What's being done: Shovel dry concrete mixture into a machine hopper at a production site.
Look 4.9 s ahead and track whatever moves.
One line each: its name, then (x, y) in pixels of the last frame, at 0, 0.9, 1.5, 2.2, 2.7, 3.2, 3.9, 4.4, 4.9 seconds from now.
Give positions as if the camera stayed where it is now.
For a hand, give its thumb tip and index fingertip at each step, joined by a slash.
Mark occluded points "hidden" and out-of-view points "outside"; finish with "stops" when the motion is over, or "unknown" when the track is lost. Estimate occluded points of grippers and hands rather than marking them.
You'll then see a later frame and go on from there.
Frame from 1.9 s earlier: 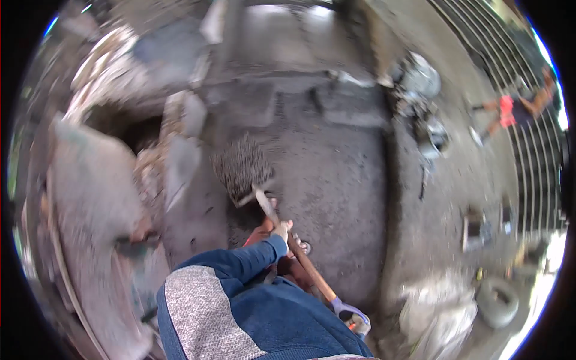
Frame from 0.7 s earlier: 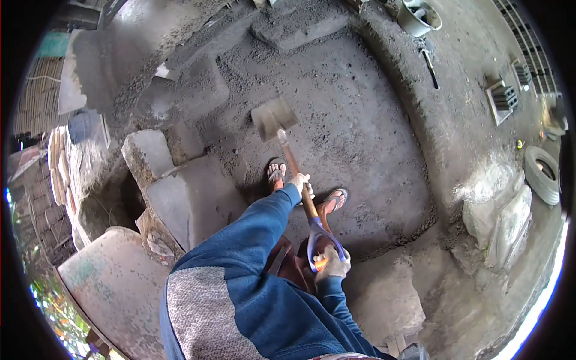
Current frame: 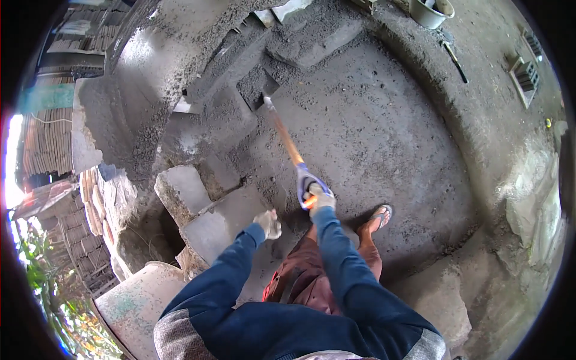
shovel with wooden shaft and blue handle: (286, 139) (370, 222) (300, 256) (357, 145) (311, 104) (353, 164) (344, 347) (445, 234) (486, 268)
left hand: (270, 213)/(273, 212) (387, 222)/(388, 221) (328, 247)/(334, 252) (366, 151)/(367, 157) (325, 115)/(326, 122) (363, 165)/(364, 166) outside (479, 289)/(474, 265) (504, 285)/(497, 286)
right hand: (310, 186)/(312, 185) (438, 287)/(441, 283) (450, 228)/(453, 224) (414, 205)/(416, 203) (350, 140)/(350, 143) (432, 235)/(429, 234) (467, 235)/(467, 230) (449, 289)/(447, 288) (377, 341)/(373, 348)

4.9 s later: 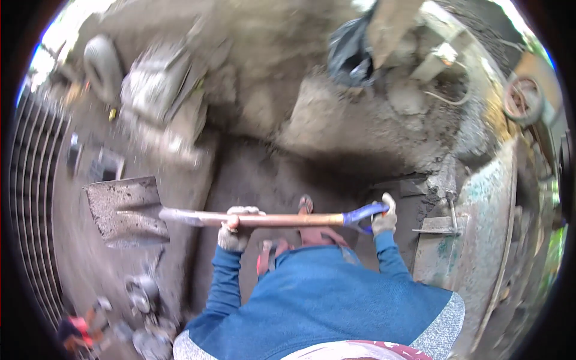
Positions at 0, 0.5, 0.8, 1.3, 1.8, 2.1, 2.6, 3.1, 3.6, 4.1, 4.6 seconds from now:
shovel with wooden shaft and blue handle: (248, 220) (305, 161) (306, 176) (329, 184) (300, 150) (286, 154) (295, 190) (256, 96) (306, 154) (357, 150) (431, 160)
left hand: (238, 220)/(245, 210) (319, 174)/(324, 170) (298, 180)/(301, 184) (333, 197)/(335, 197) (300, 160)/(300, 163) (284, 162)/(283, 164) (300, 200)/(305, 201) (273, 106)/(270, 112) (262, 136)/(266, 144) (369, 167)/(373, 161) (444, 166)/(441, 167)
right hand: (376, 204)/(386, 197) (378, 236)/(381, 230) (371, 240)/(374, 236) (391, 225)/(394, 225) (357, 165)/(360, 165) (340, 174)/(342, 173) (376, 210)/(378, 207) (338, 181)/(339, 184) (393, 192)/(399, 180) (354, 259)/(364, 248) (356, 255)/(353, 252)

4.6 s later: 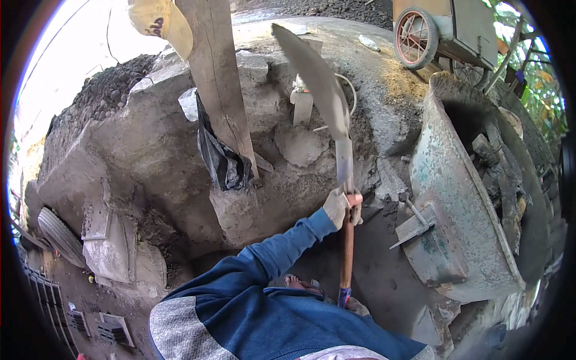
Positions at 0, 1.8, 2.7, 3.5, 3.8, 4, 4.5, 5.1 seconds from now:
shovel with wooden shaft and blue handle: (347, 198) (270, 74) stops
left hand: (360, 197)/(359, 199) (212, 277)/(211, 285) (205, 309)/(203, 306) (158, 272)/(163, 272) (168, 271)/(171, 273) (168, 279)/(169, 280) (173, 279)/(178, 280) (170, 273)/(175, 279)
right hand: (351, 301)/(348, 298) (223, 240)/(226, 240) (189, 309)/(202, 302) (160, 274)/(157, 268) (161, 278)/(153, 272) (163, 293)/(156, 283) (167, 296)/(160, 287) (172, 291)/(167, 287)

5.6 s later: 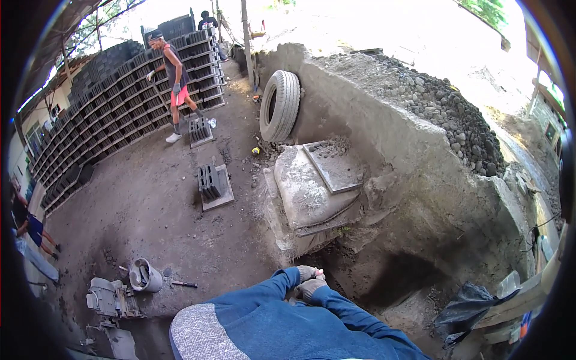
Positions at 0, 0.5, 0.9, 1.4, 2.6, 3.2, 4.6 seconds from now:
pair of grey work gloves: hidden hidden hidden (307, 273) (333, 283) (325, 286) (327, 284)
left hand: (321, 267)/(324, 276) (312, 271)/(307, 274) (290, 256)/(285, 259) (317, 257)/(314, 265) (341, 296)/(348, 281) (324, 302)/(332, 287) (324, 272)/(325, 273)
right hand: (301, 298)/(299, 296) (294, 293)/(289, 288) (290, 278)/(286, 271) (329, 280)/(341, 258) (344, 263)/(332, 271) (329, 268)/(327, 277) (333, 271)/(328, 276)

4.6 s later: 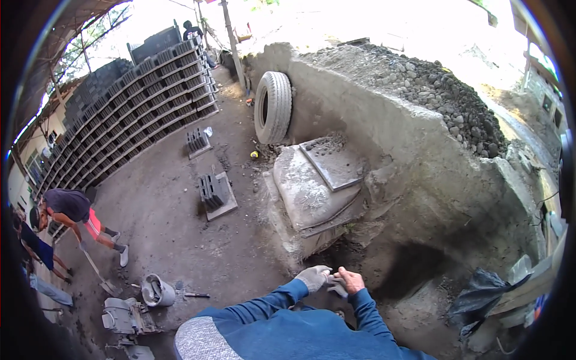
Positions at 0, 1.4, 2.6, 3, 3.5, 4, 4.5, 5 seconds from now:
pair of grey work gloves: (335, 283) (352, 267) (370, 284) (374, 293) (379, 303) (364, 286) (354, 298) (366, 281)
left hand: (330, 271)/(331, 271) (350, 262)/(347, 264) (353, 284)/(355, 283) (371, 270)/(378, 288) (363, 289)/(368, 298) (348, 283)/(359, 279) (332, 292)/(334, 295) (357, 269)/(364, 285)
right hand: (339, 269)/(335, 274) (358, 260)/(358, 263) (359, 276)/(361, 280) (381, 283)/(366, 286) (405, 307)/(396, 314) (389, 276)/(385, 287) (381, 290)/(380, 297) (356, 294)/(366, 285)

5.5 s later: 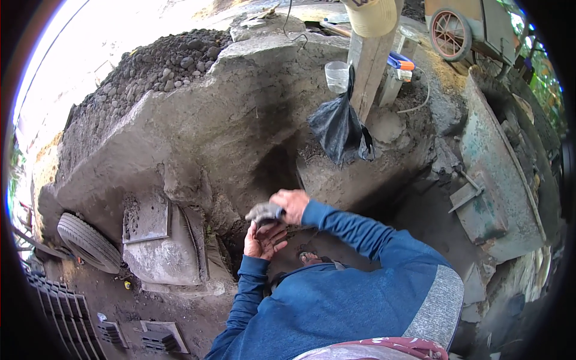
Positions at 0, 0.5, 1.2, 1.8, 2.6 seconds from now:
pair of grey work gloves: (266, 214) (332, 61) (332, 68) stops
left hand: (254, 222)/(275, 222) (248, 268)/(259, 268) (244, 282)/(252, 282) (259, 302)/(265, 303) (272, 332)/(278, 330)
right hand: (278, 212)/(274, 202) (338, 66)/(339, 60) (321, 92)/(328, 68) (301, 101)/(298, 79) (316, 256)/(313, 246)

